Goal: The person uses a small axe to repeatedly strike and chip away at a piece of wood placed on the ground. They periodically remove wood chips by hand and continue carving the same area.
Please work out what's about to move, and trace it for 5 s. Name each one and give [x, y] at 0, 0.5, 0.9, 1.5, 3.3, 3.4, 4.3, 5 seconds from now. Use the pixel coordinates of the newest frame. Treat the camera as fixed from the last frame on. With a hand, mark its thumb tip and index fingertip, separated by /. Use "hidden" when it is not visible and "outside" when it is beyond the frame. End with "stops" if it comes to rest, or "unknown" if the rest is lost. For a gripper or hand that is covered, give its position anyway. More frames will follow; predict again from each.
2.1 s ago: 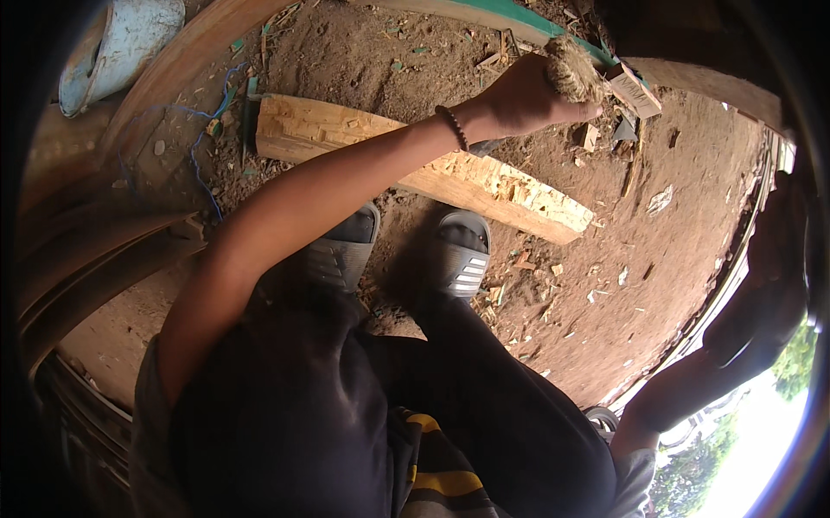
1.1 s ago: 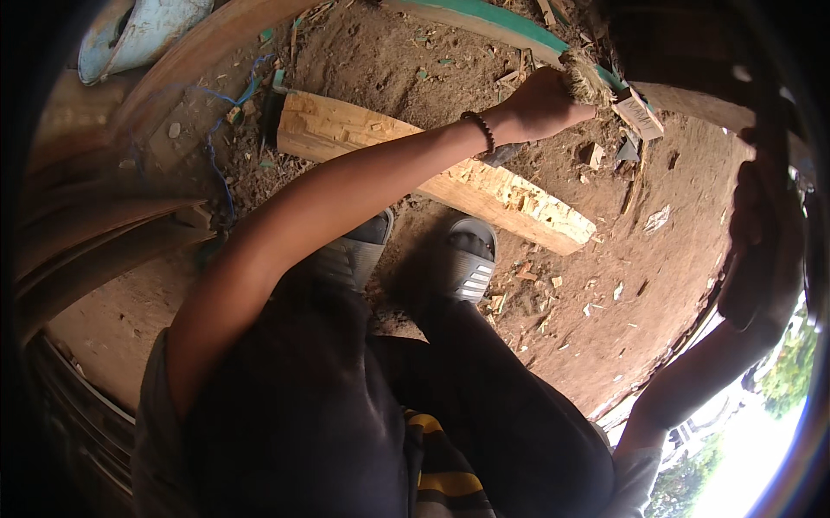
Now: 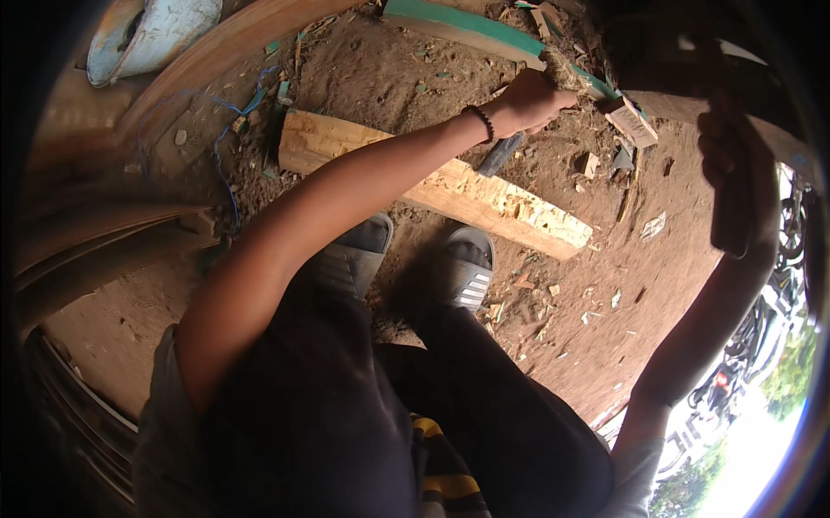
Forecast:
chisel with frayed wooden handle: [527, 122] [518, 117] [509, 117] [502, 116] [488, 122] [491, 117] [493, 116] [498, 155]
small axe: [726, 129] [671, 121] [623, 110] [608, 103] [529, 277] [530, 274] [531, 284] [541, 300]
left hand: [571, 102]/[543, 111] [564, 93]/[534, 100] [559, 94]/[530, 98] [542, 82]/[512, 85] [532, 63]/[514, 76] [534, 59]/[514, 72] [531, 70]/[509, 85] [523, 187]/[502, 165]
right hand: [709, 100]/[685, 85] [677, 104]/[660, 104] [630, 122]/[617, 127] [606, 114]/[599, 121] [519, 300]/[524, 306] [518, 298]/[523, 304] [524, 287]/[526, 303] [477, 468]/[465, 433]

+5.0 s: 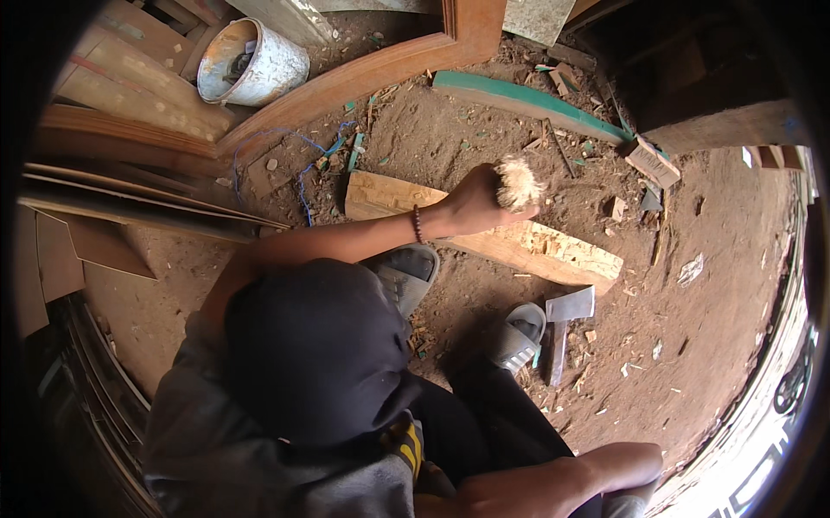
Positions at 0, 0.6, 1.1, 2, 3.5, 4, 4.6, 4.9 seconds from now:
chisel with frayed wooden handle: [516, 189] [419, 193] [395, 232] [464, 250] [454, 200] [469, 232] [489, 248] [493, 248]
chipped pale wooden plank: [485, 237] [485, 237] [485, 237] [489, 254] [460, 285] [467, 292] stops
left hand: [536, 213]/[522, 199] [427, 212]/[407, 189] [405, 250]/[377, 239] [470, 268]/[452, 242] [491, 196]/[468, 212] [505, 235]/[492, 241] [518, 264]/[500, 263] [523, 262]/[501, 263]
right hand: [475, 455]/[471, 424] [487, 419]/[476, 411] [555, 342]/[522, 377] [615, 233]/[612, 243] [493, 205]/[508, 186] [534, 238]/[555, 220] [562, 319]/[577, 315] [557, 327]/[574, 319]

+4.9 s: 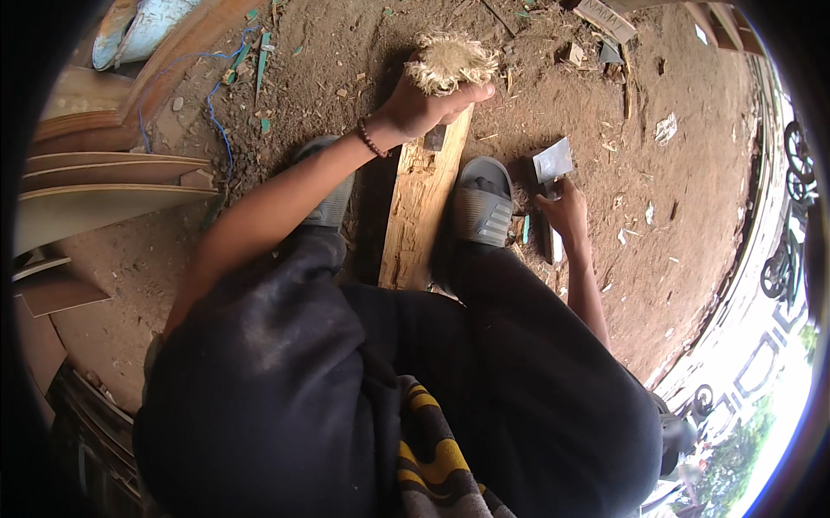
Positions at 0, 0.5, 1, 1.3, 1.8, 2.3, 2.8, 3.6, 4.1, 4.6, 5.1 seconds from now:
chisel with frayed wooden handle: [446, 88] [443, 83] [460, 80] [434, 137] [462, 79] [454, 85] [386, 83] [399, 78] hidden hidden hidden
small axe: [554, 189] [554, 188] [701, 114] [525, 109] [598, 76] [626, 90] [589, 164] [580, 138] stops
small wood block with lettering: [604, 19] [604, 19] [604, 19] [604, 19] [604, 19] [604, 19] [604, 19] [604, 19] [604, 21] [616, 19] [625, 9]
left hand: [489, 97]/[460, 106] [485, 88]/[461, 99] [497, 83]/[482, 94] [505, 88]/[492, 92] [501, 66]/[494, 72] [496, 78]/[483, 88] [402, 101]/[392, 108] [429, 83]/[417, 85] outside outside outside
right hand: [539, 197]/[555, 187] [552, 177]/[545, 178] [697, 73]/[665, 82] [517, 137]/[523, 133] [552, 83]/[550, 79] [602, 111]/[600, 109] [594, 197]/[612, 181] [460, 111]/[472, 118] [609, 42]/[619, 17] [633, 34]/[633, 24] [639, 22]/[645, 10]

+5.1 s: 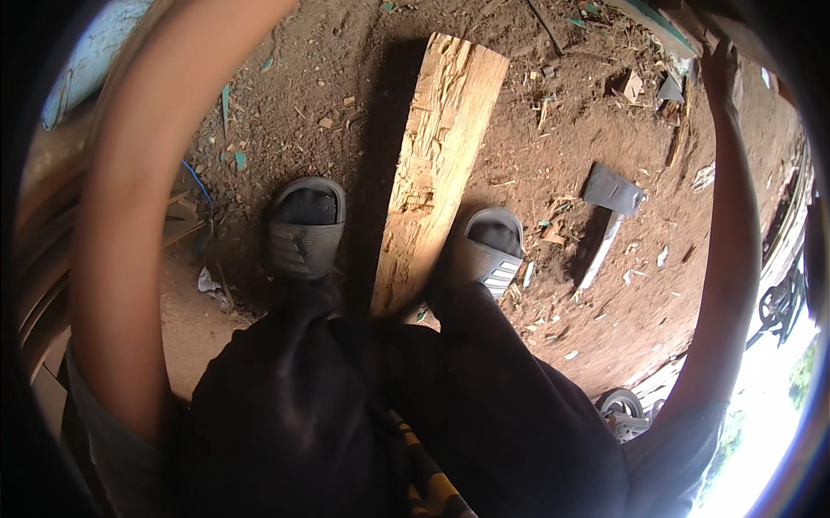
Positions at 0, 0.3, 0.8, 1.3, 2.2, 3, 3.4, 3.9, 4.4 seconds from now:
chisel with frayed wooden handle: hidden hidden outside [389, 21] [343, 54] [361, 69] [366, 57] [368, 51] [352, 49]
small axe: [608, 218] [608, 218] [608, 218] [608, 218] [608, 218] [608, 218] [608, 218] [610, 246] [598, 308]
chipped pale wooden plank: [434, 171] [434, 171] [432, 170] [455, 179] stops
green-painted wooden beam: [648, 18] [585, 2] [605, 43] [536, 71] [456, 79] stops
small wood block with lettering: [694, 26] [700, 31] [700, 31] [700, 31] [659, 25] [676, 19] [683, 70] stops
left hand: outside outside outside [387, 34]/[399, 6] [365, 79]/[358, 45] [385, 93]/[371, 65] [391, 83]/[369, 59] [375, 75]/[352, 58] [379, 62]/[354, 53]
right hand: [707, 45]/[717, 36] [620, 17]/[619, 9] [430, 68]/[490, 44] [479, 92]/[538, 69] [657, 47]/[669, 26] [681, 27]/[700, 18] [650, 88]/[676, 76] [603, 215]/[616, 218] [606, 278]/[595, 277]

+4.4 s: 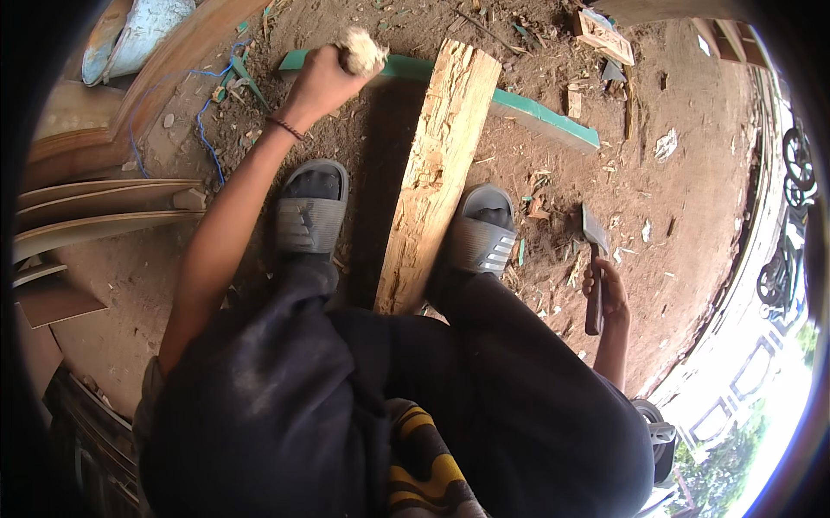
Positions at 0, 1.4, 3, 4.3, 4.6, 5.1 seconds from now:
chisel with frayed wooden handle: [359, 54] [462, 90] [471, 90] [455, 102] stops
small axe: [595, 262] [565, 218] [765, 144] [664, 86] [647, 113] [568, 121]
left hand: [380, 63]/[360, 59] [509, 58]/[489, 70] [511, 81]/[493, 96] [501, 64]/[472, 77] stops
right hand: [598, 257]/[587, 261] [576, 189]/[566, 194] [716, 54]/[671, 36] outside outside/[586, 20] [546, 50]/[554, 56]

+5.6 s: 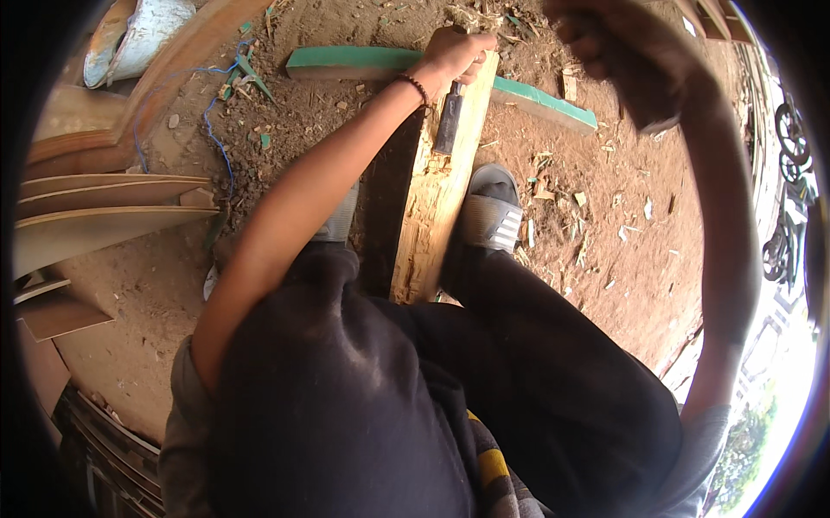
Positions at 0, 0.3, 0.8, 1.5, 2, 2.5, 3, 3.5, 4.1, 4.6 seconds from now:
chisel with frayed wooden handle: [456, 85] [450, 89] [467, 77] [463, 76] [463, 77] [461, 80] [460, 83] [458, 81] [457, 80] [427, 88]
small axe: [616, 54] [657, 49] [624, 73] [585, 52] [603, 53] [653, 49] [680, 17] [684, 0] [611, 8] [661, 37]
left hand: [494, 44]/[468, 50] [487, 48]/[461, 57] [496, 45]/[498, 44] [499, 45]/[491, 58] [498, 48]/[487, 61] [504, 50]/[483, 66] [502, 46]/[482, 60] [496, 43]/[464, 56] [493, 44]/[464, 55] [468, 33]/[428, 53]
right hand: outside/[546, 12] outside [593, 20]/[591, 37] [578, 32]/[588, 53] [581, 7]/[585, 28] outside outside unknown

